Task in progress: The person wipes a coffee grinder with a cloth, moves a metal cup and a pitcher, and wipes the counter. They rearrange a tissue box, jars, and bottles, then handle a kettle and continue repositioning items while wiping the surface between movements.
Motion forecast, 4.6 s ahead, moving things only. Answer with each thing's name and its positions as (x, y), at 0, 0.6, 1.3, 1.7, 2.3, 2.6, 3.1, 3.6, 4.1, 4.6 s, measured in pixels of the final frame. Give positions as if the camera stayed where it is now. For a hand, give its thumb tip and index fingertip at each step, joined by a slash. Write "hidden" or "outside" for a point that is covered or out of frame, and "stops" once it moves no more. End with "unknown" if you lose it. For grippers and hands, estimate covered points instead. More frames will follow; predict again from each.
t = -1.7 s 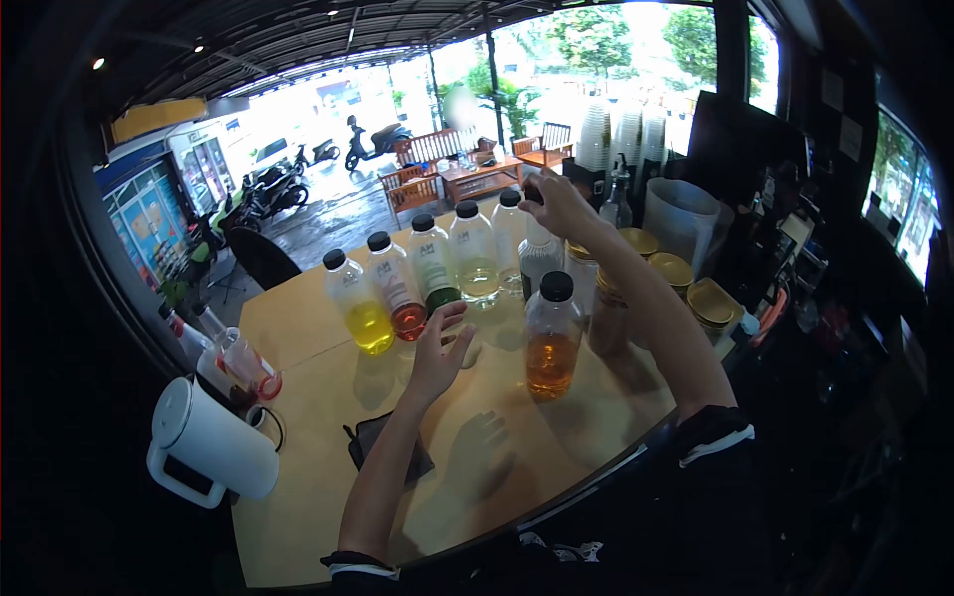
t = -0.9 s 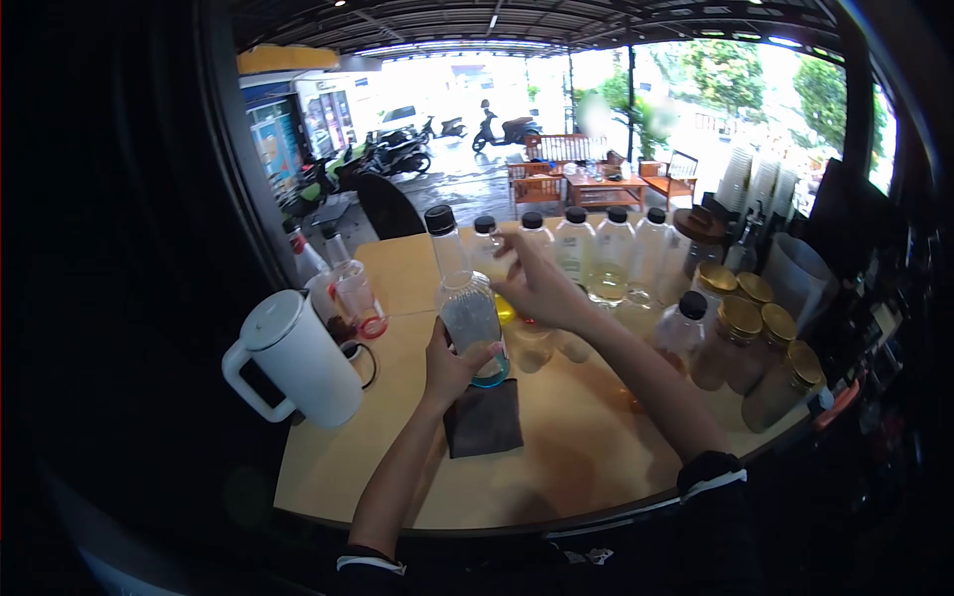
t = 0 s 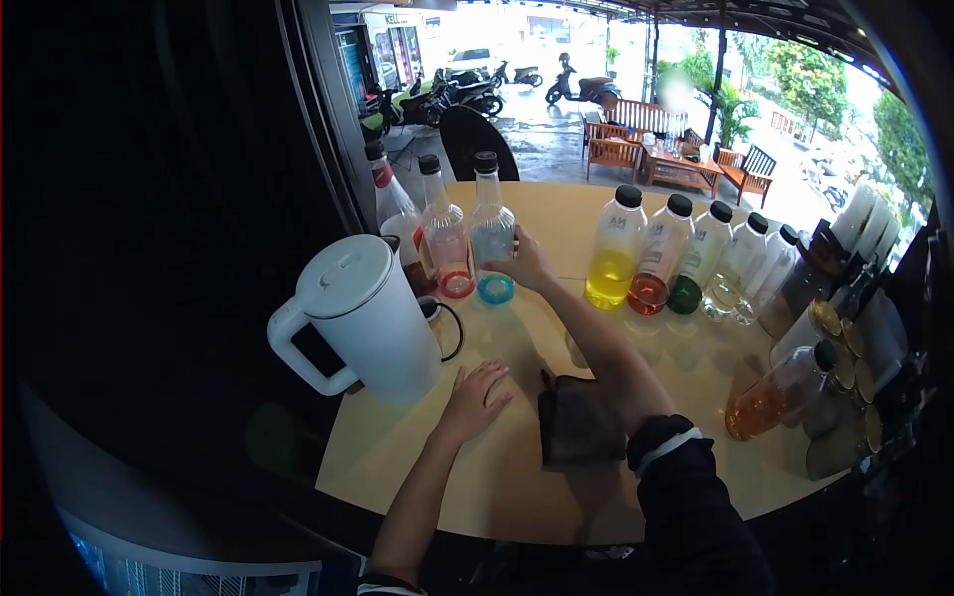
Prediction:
black-capped bottle of orange syrup: (778, 392) (778, 392) (778, 392) (778, 392) (777, 387) (742, 359) (559, 271) (538, 250) stops
left hand: (511, 393)/(504, 367) (512, 393)/(504, 367) (511, 394)/(503, 368) (636, 409)/(638, 371) (784, 416)/(773, 368) (746, 402)/(734, 330) (536, 391)/(517, 359) (539, 392)/(519, 358) unknown
right hand: (481, 263)/(504, 228) (481, 272)/(499, 240) (502, 295)/(510, 278) (672, 383)/(680, 365) (796, 427)/(825, 383) (715, 425)/(740, 352) (538, 308)/(572, 269) (520, 284)/(553, 247) (514, 283)/(548, 243) (535, 298)/(570, 263)

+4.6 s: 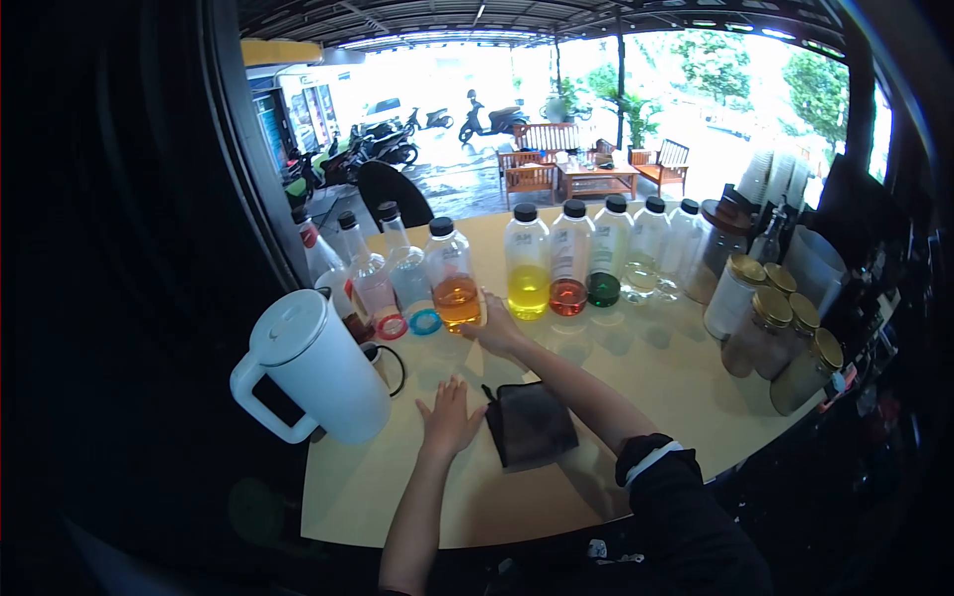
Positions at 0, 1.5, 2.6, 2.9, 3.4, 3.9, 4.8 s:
black-capped bottle of yellow syrup: (526, 262) (427, 358) (371, 423) stops
black-capped bottle of red syrup: (569, 259) (568, 263) (423, 394) stops
black-capped bottle of green syrup: (608, 253) (608, 253) (608, 253) (608, 253) (594, 265) (454, 333) (441, 334)
left hand: (484, 406)/(460, 379) (465, 367)/(403, 322) (407, 429)/(338, 409) (430, 416)/(340, 413) (422, 427)/(352, 420) unknown
right hand: (462, 322)/(488, 284) (547, 221)/(554, 192) (393, 376)/(377, 326) (549, 243)/(558, 201) (569, 227)/(576, 206) (427, 296)/(427, 268) (562, 414)/(566, 407)

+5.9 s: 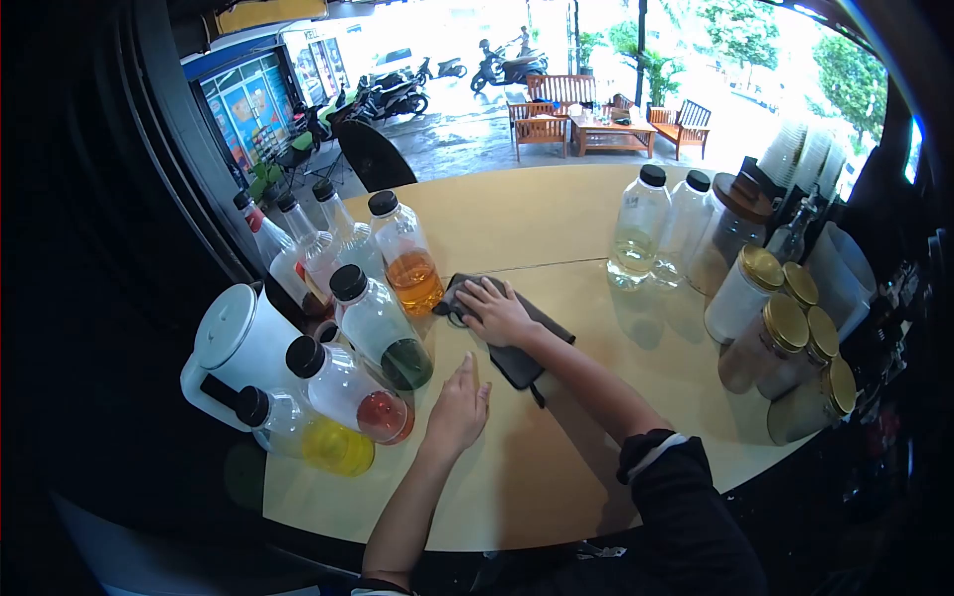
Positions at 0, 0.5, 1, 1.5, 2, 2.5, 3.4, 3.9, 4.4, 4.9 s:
black-capped bottle of green syrup: (380, 328) (380, 328) (380, 328) (380, 328) (380, 328) (380, 328) (380, 328) (392, 323) (458, 252) (453, 241)
dark gray cloth: (507, 331) (510, 332) (585, 305) (587, 374) (513, 349) (560, 362) (564, 446) (557, 439) stops
right hand: (465, 317)/(459, 289) (474, 326)/(461, 303) (541, 290)/(538, 265) (553, 364)/(548, 332) (477, 353)/(457, 334) (525, 363)/(508, 336) (488, 441)/(488, 406) (387, 365)/(406, 304) (441, 287)/(477, 243) (440, 274)/(476, 230)

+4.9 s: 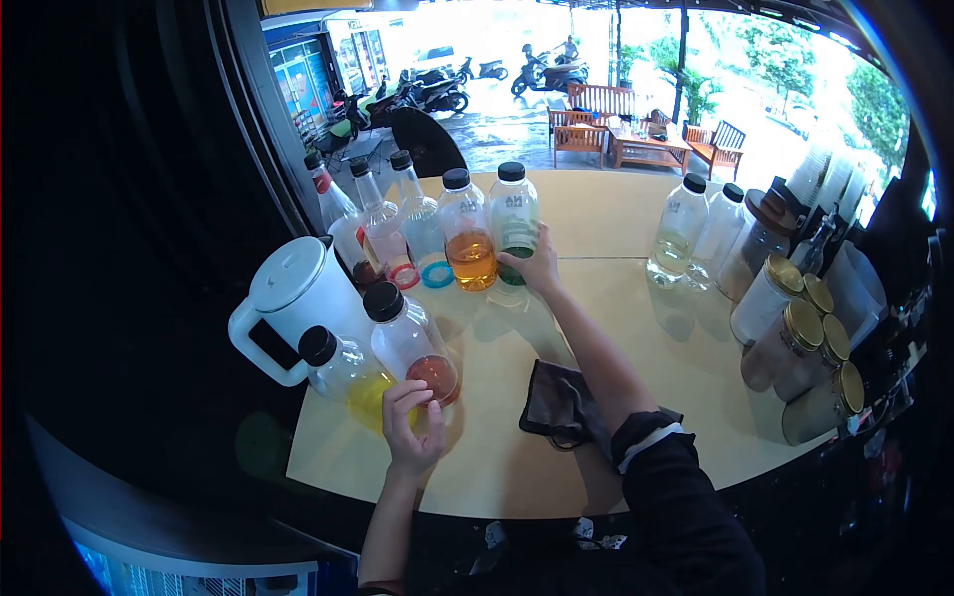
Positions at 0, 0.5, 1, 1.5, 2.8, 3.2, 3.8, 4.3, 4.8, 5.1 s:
black-capped bottle of yellow syrup: (353, 380) (356, 383) (363, 405) (520, 321) (561, 224) stops
black-capped bottle of red syrup: (411, 344) (411, 344) (411, 344) (411, 344) (411, 344) (411, 344) (408, 345) (543, 287) (616, 243) (610, 231)
left hand: (436, 399)/(427, 388) (391, 387)/(307, 374) (410, 405)/(328, 385) (580, 351)/(498, 300) unknown
right hand: (498, 253)/(534, 217) (507, 254)/(549, 227) (488, 332)/(506, 282) (525, 398)/(555, 319) (551, 260)/(576, 217) (563, 255)/(595, 232) (413, 391)/(420, 313) (544, 354)/(566, 279) (602, 278)/(636, 241) (595, 264)/(626, 229)

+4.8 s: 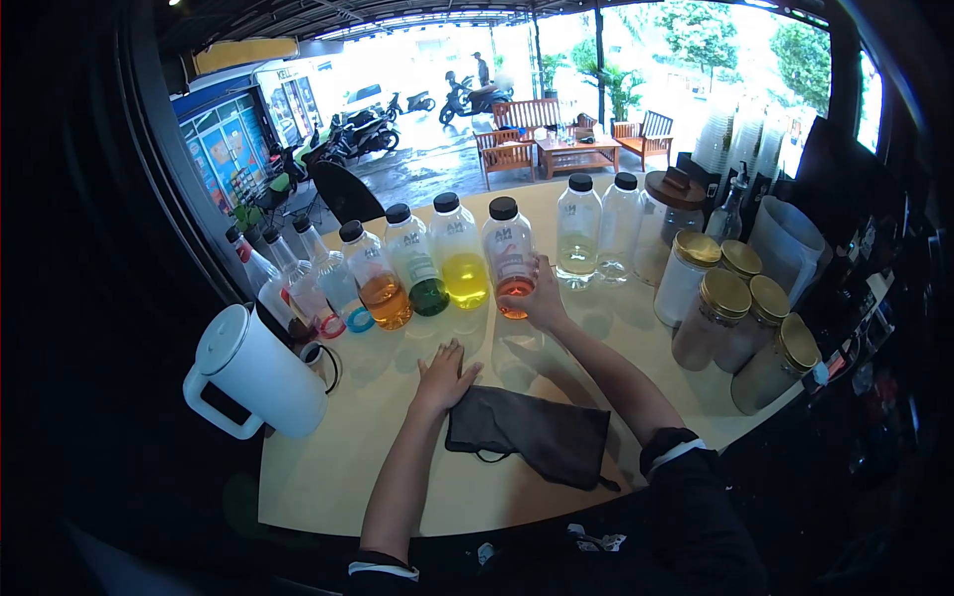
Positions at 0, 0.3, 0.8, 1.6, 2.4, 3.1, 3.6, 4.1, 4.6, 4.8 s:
black-capped bottle of red syrup: (510, 259) (506, 248) stops
dark gray cloth: (531, 435) (531, 435) (531, 435) (532, 432) (379, 465) (402, 504) (361, 504) (639, 424) (748, 460) (761, 455)
left hand: (481, 363)/(459, 342) (480, 362)/(458, 341) (484, 365)/(458, 340) (465, 365)/(454, 342) (289, 477)/(276, 458) (269, 555)/(253, 540) (291, 525)/(277, 513) (441, 478)/(431, 457) (588, 462)/(591, 435) (634, 456)/(638, 428)
right hand: (501, 296)/(531, 253) (496, 283)/(524, 243) (492, 275)/(521, 233) (515, 431)/(492, 405) (340, 471)/(327, 440) (376, 509)/(363, 477) (352, 532)/(337, 497) (625, 408)/(640, 375) (749, 453)/(750, 447) (769, 416)/(767, 409)

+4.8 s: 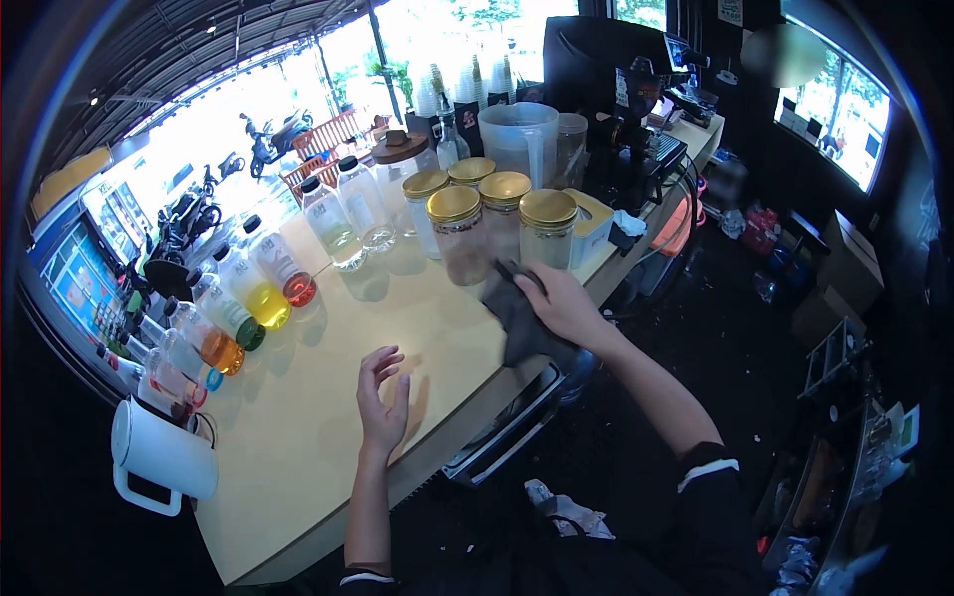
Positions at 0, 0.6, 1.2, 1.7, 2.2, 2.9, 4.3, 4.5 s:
dark gray cloth: (526, 316) (461, 325) (461, 325) (461, 325) (439, 352) (447, 338) stops
gold-lidded jar of pale powder: (546, 235) (546, 235) (545, 240) (391, 305) (301, 367) (210, 392) (188, 384) (188, 384)
left hand: (404, 372)/(391, 346) (499, 299)/(485, 269) (522, 277)/(490, 245) (435, 321)/(367, 294) (330, 368)/(279, 359) (260, 460)/(238, 452) (330, 358)/(316, 337) (431, 272)/(395, 246)
right hand: (520, 279)/(523, 274) (532, 277)/(558, 230) (531, 254)/(563, 206) (401, 327)/(390, 245) (392, 343)/(399, 336) (224, 417)/(214, 366) (318, 340)/(322, 336) (428, 264)/(431, 244)

